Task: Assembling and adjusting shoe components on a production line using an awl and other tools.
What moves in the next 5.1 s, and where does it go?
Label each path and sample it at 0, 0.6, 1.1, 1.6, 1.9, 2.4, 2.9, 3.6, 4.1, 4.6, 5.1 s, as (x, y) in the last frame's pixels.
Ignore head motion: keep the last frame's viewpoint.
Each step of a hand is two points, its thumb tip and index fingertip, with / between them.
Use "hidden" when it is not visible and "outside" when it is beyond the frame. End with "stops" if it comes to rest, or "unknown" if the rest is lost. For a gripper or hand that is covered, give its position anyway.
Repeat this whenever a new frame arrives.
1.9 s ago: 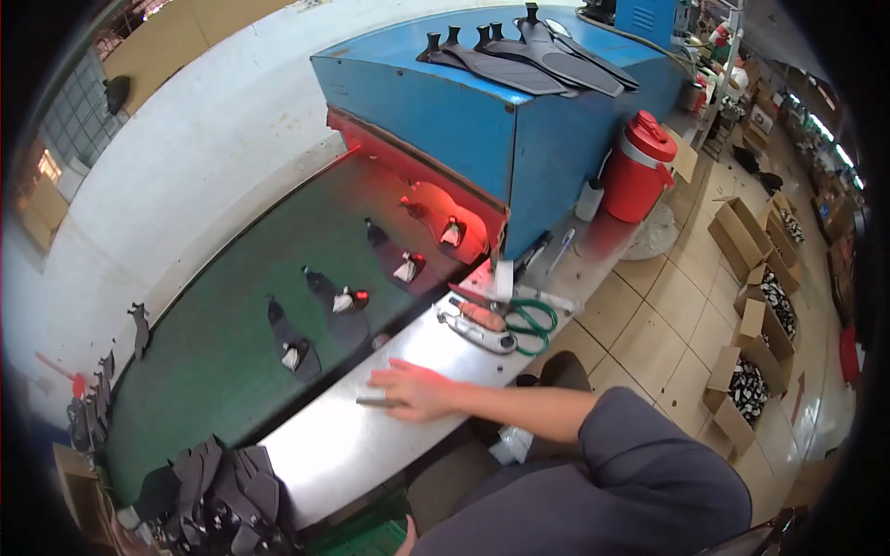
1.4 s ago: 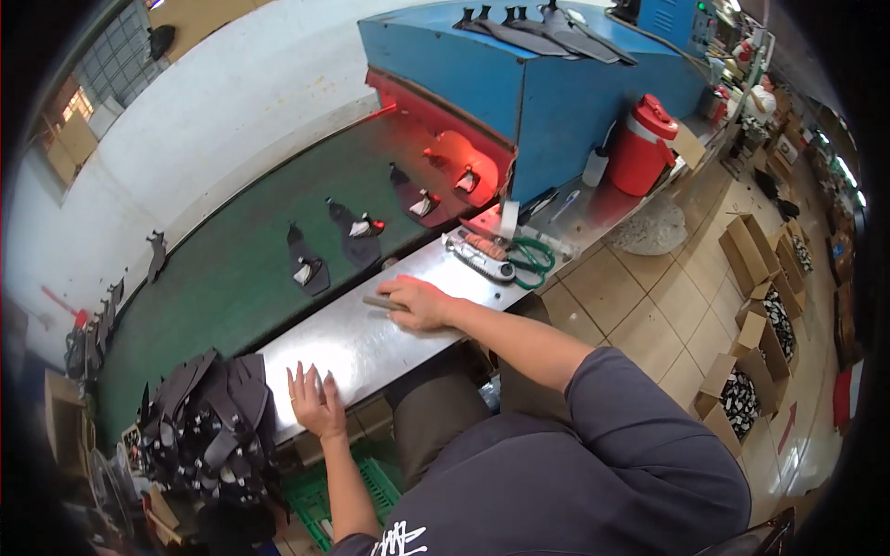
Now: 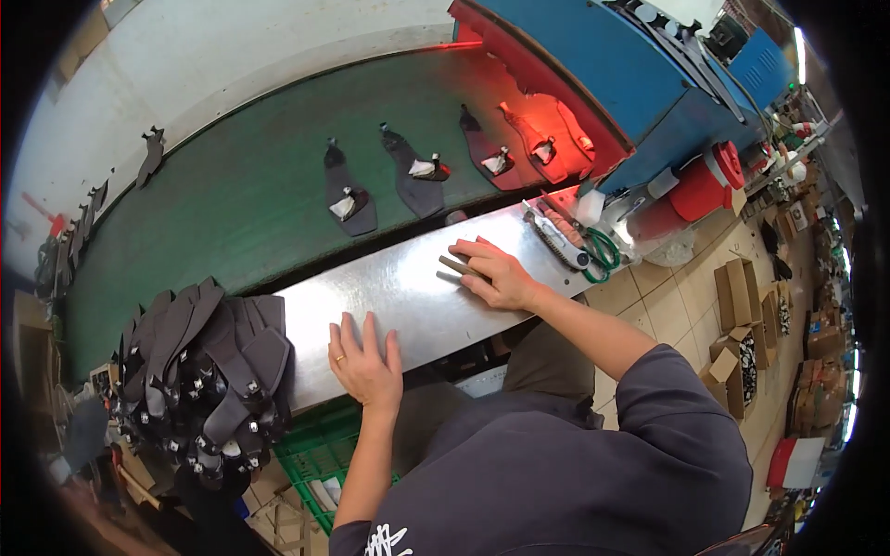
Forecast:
wooden-handled awl: (467, 270) (482, 254) (520, 234) (537, 259) (540, 256) (544, 250) (550, 244) stops
dark gray shoe sole: (345, 190) (345, 190) (345, 190) (342, 181) (457, 202) (541, 269) (533, 281) (518, 309) stops
glossy black shoe heel: (348, 204) (348, 204) (348, 204) (332, 194) (409, 215) (452, 278) (457, 293) (466, 311) (467, 310) (474, 308) (481, 312)
left hand: (392, 335)/(370, 318) (387, 327)/(365, 311) (348, 226)/(312, 224) (348, 187)/(308, 185) (427, 234)/(401, 227) (444, 300)/(433, 273) (447, 302)/(433, 278) (456, 330)/(445, 302) (458, 329)/(448, 301) (461, 334)/(452, 302) (456, 342)/(457, 315)
right hand: (466, 282)/(477, 277) (480, 267)/(482, 264) (531, 251)/(516, 248) (544, 262)/(526, 259) (528, 233)/(521, 217) (524, 266)/(539, 241) (513, 287)/(495, 251) (518, 331)/(503, 297) stops

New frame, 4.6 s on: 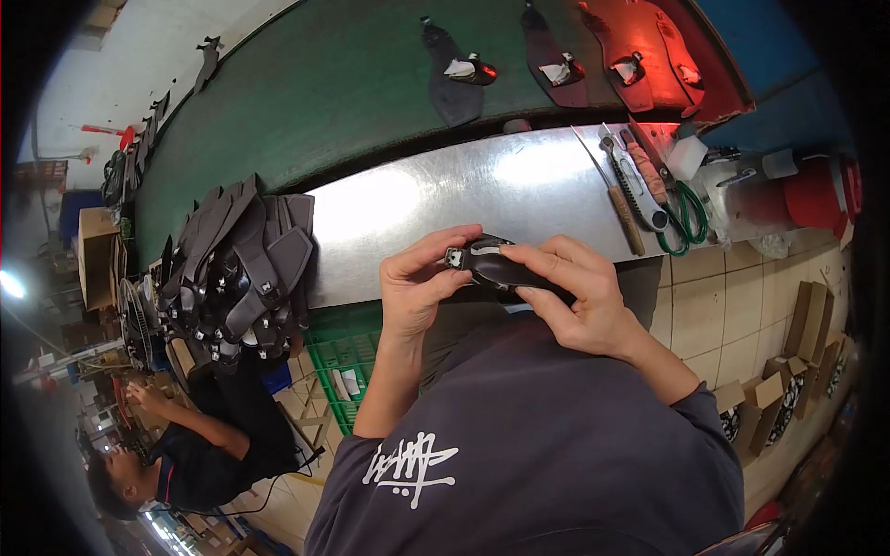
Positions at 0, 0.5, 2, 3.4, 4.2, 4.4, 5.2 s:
dark gray shoe sole: (528, 277) (521, 278) (515, 260) (520, 262) (514, 285) (511, 296) (517, 310)
glossy black shoe heel: (470, 259) (479, 265) (491, 259) (482, 259) (483, 286) stops
left hand: (465, 276)/(461, 237) (462, 282)/(465, 253) (473, 267)/(488, 234) (468, 259)/(484, 227) (474, 260)/(495, 257) (475, 265)/(497, 265) (494, 278)/(503, 274)
right hand: (531, 289)/(513, 249) (524, 293)/(509, 254) (520, 282)/(513, 273) (512, 294)/(515, 283) (513, 282)/(525, 275) (512, 288)/(526, 281) (515, 287)/(519, 282)

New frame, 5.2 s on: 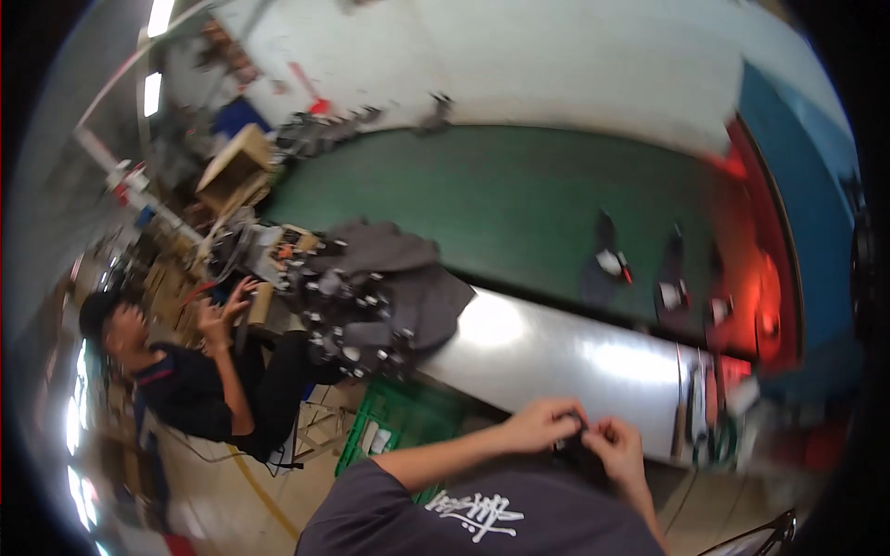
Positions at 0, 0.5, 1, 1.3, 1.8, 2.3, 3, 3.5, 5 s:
wooden-handled awl: (680, 400) (680, 400) (680, 400) (680, 400) (680, 400) (680, 400) (678, 392) (677, 385) (596, 407)
dark gray shoe sole: (583, 453) (585, 402) (588, 410) (586, 411) (589, 405) (564, 455) (580, 382) (585, 334) (637, 385)
glossy black shoe heel: (570, 428) (580, 336) (579, 344) (577, 344) (580, 340) (546, 426) (499, 398) (532, 376) (566, 393)
left hand: (577, 424)/(583, 425) (426, 222)/(400, 182) (332, 188)/(298, 165) (323, 197)/(290, 174) (453, 213)/(454, 192) (550, 416)/(564, 410) (503, 377)/(512, 374) (535, 352)/(545, 356) (548, 346)/(574, 379)
right hand: (584, 438)/(589, 436) (585, 357)/(591, 359) (590, 364)/(597, 366) (588, 365)/(596, 366) (592, 360)/(598, 360) (569, 432)/(571, 419) (675, 390)/(685, 377) (680, 395)/(682, 380) (599, 415)/(589, 393)

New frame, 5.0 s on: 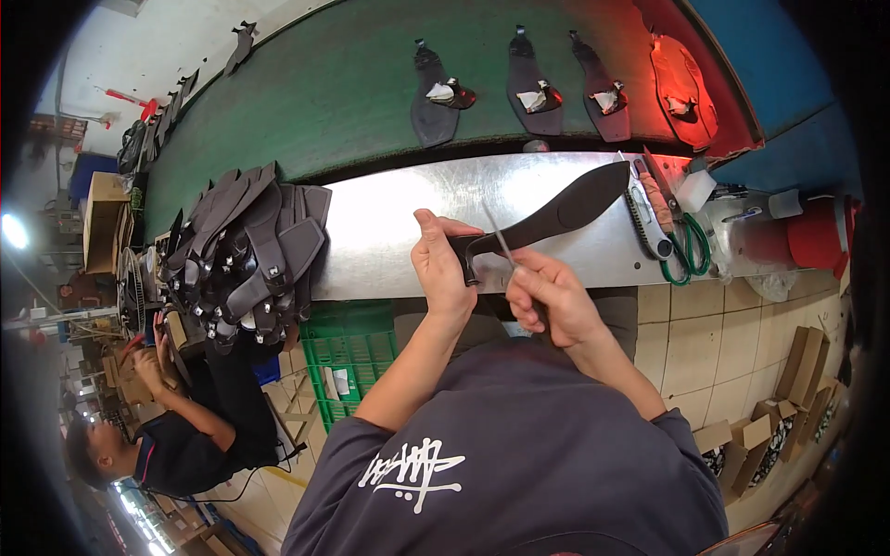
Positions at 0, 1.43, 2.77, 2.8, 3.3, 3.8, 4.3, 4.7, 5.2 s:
wooden-handled awl: (512, 261) (487, 284) (566, 239) (567, 232) (516, 269) (552, 226) (576, 195) stops
dark gray shoe sole: (549, 220) (457, 177) (487, 205) (480, 203) (409, 203) (417, 184) (227, 154) (208, 229) (212, 232)
glossy black shoe heel: (464, 260) (461, 271) (517, 257) (517, 255) (516, 242) (496, 249) (261, 279) (173, 293) hidden
left hand: (414, 214)/(470, 239) (415, 205)/(474, 234) (482, 231)/(510, 223) (484, 232)/(512, 219) (496, 258)/(482, 206) (479, 245)/(471, 203) (205, 227)/(190, 208) (163, 282)/(165, 276) (314, 155)/(295, 146)
right hand: (518, 271)/(497, 248) (493, 297)/(503, 297) (524, 257)/(516, 221) (529, 257)/(521, 217) (521, 282)/(530, 212) (527, 253)/(516, 215) (576, 202)/(563, 186) (573, 206)/(561, 189) (587, 206)/(579, 186)

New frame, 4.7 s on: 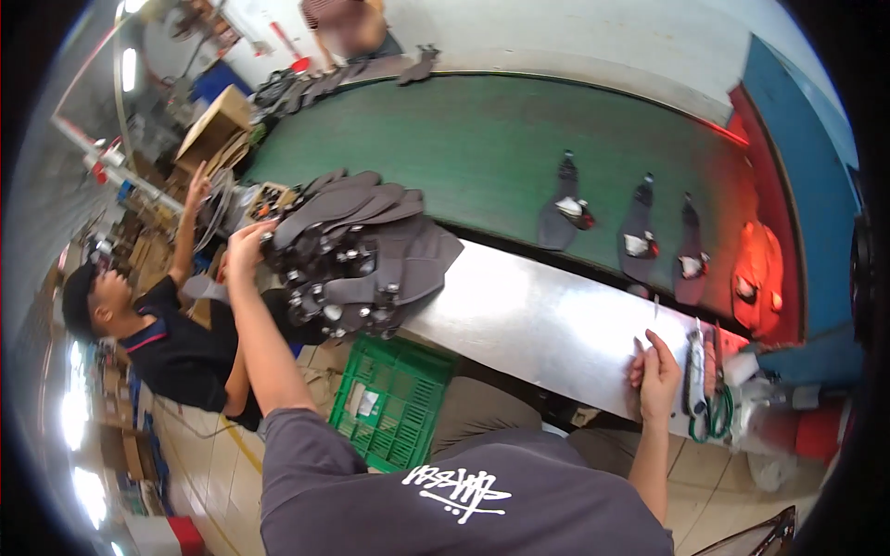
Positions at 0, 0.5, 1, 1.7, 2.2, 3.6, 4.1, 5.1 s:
wooden-handled awl: (651, 341) (659, 339) (653, 348) (660, 352) (668, 356) stops
dark gray shoe sole: (560, 204) (560, 204) (579, 190) (583, 216) (574, 244) stops
glossy black shoe heel: (574, 211) (574, 211) (576, 204) (566, 218) (553, 254) stops
left hand: (268, 226)/(272, 222) (477, 212)/(460, 193) (587, 216)/(569, 193) (569, 221)/(572, 215) (544, 255)/(554, 250) stops
right hand: (650, 350)/(646, 332) (659, 354)/(661, 335) (652, 370)/(659, 340) (659, 368)/(661, 352) (625, 346)/(623, 333) unknown

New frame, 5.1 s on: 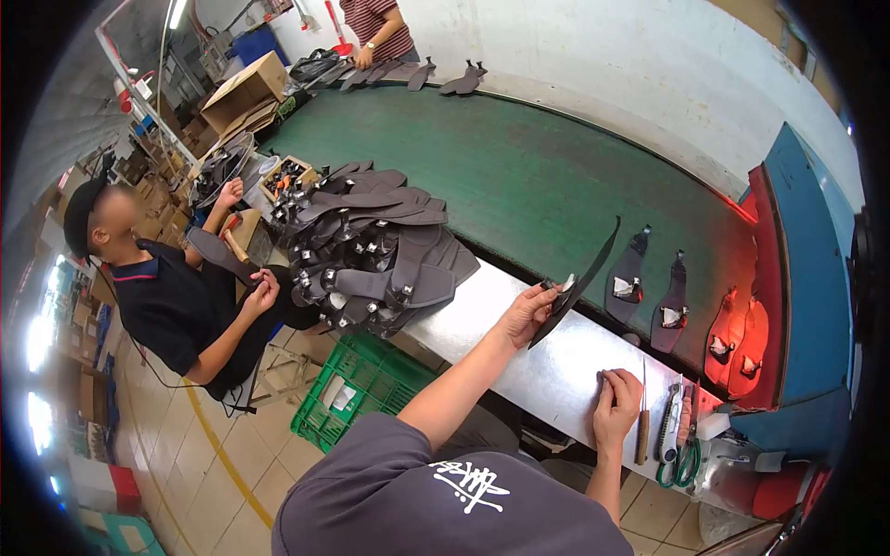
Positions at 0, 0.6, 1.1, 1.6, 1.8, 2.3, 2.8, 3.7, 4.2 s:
dark gray shoe sole: (578, 285) (583, 297) (601, 419) (650, 426) (620, 415) (579, 426) (576, 429) (575, 429) (569, 432)
glossy black shoe heel: (558, 289) (561, 295) (587, 399) (571, 375) (556, 376) (552, 394) (550, 396) (554, 397) (555, 410)
left hand: (551, 291)/(558, 289) (555, 298)/(567, 292) (578, 412)/(593, 402) (559, 379)/(572, 370) (547, 374)/(564, 361) (543, 397)/(558, 380) (541, 401)/(554, 382) (540, 407)/(557, 387) (535, 414)/(558, 398)
right hand: (610, 386)/(608, 377) (610, 386)/(609, 379) (622, 425)/(620, 396) (659, 423)/(672, 411) (599, 427)/(625, 423) (573, 439)/(596, 406) (569, 442)/(589, 412) stops

